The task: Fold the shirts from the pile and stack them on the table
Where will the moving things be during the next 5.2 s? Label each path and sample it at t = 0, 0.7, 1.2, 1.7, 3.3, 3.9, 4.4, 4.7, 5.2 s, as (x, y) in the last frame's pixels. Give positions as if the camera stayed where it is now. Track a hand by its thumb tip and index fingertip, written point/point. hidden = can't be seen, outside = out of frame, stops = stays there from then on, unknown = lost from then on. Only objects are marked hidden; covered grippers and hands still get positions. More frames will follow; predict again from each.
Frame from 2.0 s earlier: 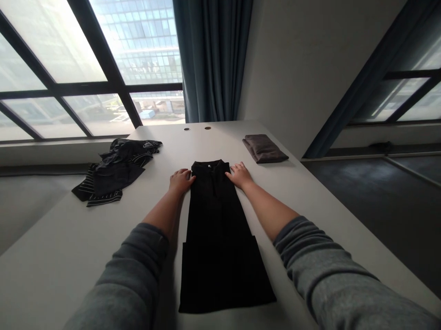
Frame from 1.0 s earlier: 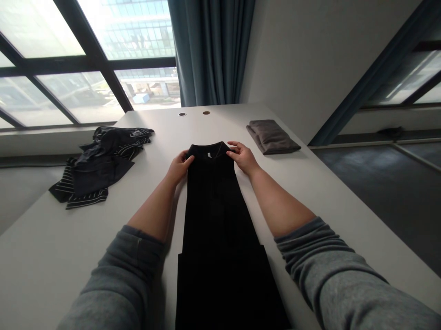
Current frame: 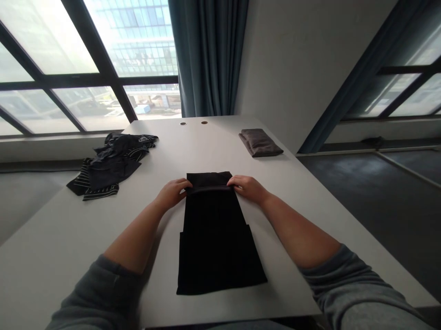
black collared shirt: (216, 231) (216, 230) (216, 232) (216, 229) (216, 228) (216, 225) (216, 225) (214, 219) (215, 229)
left hand: (187, 191)/(194, 188) (195, 184)/(199, 182) (208, 192)/(208, 178) (207, 195)/(202, 178) (196, 201)/(189, 176) (197, 200)/(194, 188) (197, 201)/(194, 190) (196, 196)/(191, 190) (187, 209)/(195, 204)
right hand: (234, 186)/(226, 187) (226, 181)/(219, 178) (216, 187)/(218, 175) (217, 187)/(220, 174) (226, 195)/(229, 170) (226, 193)/(233, 166) (225, 199)/(223, 179) (225, 195)/(225, 188) (231, 203)/(225, 200)

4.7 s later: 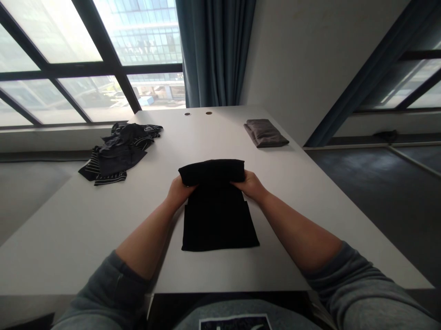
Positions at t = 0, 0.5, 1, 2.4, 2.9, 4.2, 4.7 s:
black collared shirt: (217, 204) (217, 214) (219, 218) (218, 221) (218, 221) (218, 220) (218, 217)
left hand: (200, 182)/(195, 177) (192, 194)/(199, 189) (185, 200)/(194, 199) (215, 227)/(216, 203) (215, 228)/(217, 203) (193, 197)/(190, 196) (191, 194)/(190, 191)
right hand: (228, 181)/(228, 175) (234, 188)/(228, 186) (246, 199)/(237, 201) (226, 231)/(223, 200) (225, 230)/(223, 200) (234, 210)/(230, 197) (235, 208)/(232, 188)

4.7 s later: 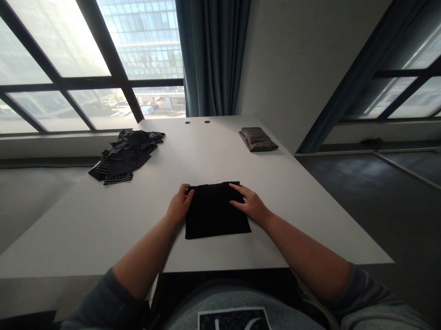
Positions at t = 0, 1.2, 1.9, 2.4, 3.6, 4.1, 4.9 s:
black collared shirt: (216, 210) (212, 207) (228, 189) (238, 168) hidden (257, 137) (261, 135)
left hand: (193, 190)/(192, 188) (193, 192)/(187, 180) (196, 197)/(194, 185) (197, 199)/(198, 190) (199, 202)/(202, 197) stops
right hand: (231, 201)/(228, 184) (230, 208)/(225, 189) (242, 188)/(239, 171) (250, 167)/(252, 156) unknown

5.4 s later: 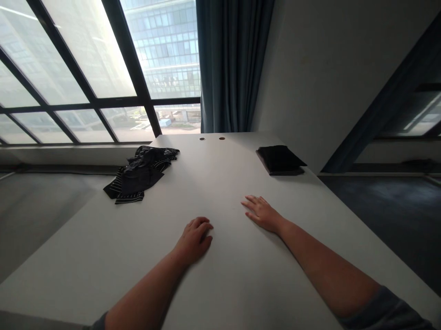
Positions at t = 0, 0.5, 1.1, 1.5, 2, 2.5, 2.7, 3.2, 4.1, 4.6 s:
dark navy collared shirt: (142, 172) (142, 172) (142, 172) (145, 169) (146, 169) (153, 170) (171, 180) (226, 246) (223, 243) (223, 243)
left hand: (208, 237)/(214, 228) (204, 231)/(208, 219) (167, 199)/(169, 198) (145, 179)/(140, 177) (146, 177)/(141, 173) (174, 180)/(171, 180) (204, 199)/(202, 199) (233, 228)/(232, 232) (205, 198)/(206, 198) (204, 194)/(205, 195)
right hand: (247, 210)/(242, 200) (252, 221)/(246, 209) (252, 221)/(246, 209) (252, 221)/(246, 209) (252, 219)/(246, 209) (252, 219)/(247, 209) (255, 215)/(249, 208) (254, 217)/(249, 215) (213, 194)/(208, 194) (213, 196)/(211, 197)

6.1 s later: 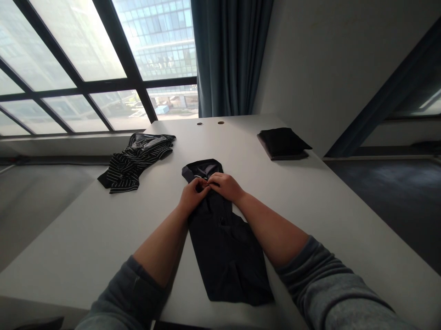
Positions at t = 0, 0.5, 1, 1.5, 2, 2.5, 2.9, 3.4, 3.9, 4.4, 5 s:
right hand: (210, 184)/(206, 185) (210, 186)/(206, 186) (212, 185)/(208, 186) (214, 185)/(209, 186) (212, 188)/(208, 186) (211, 188)/(209, 187) (212, 187)/(209, 188) (213, 187)/(209, 188) (213, 187)/(209, 187) (212, 186)/(210, 183) (219, 186)/(212, 181)

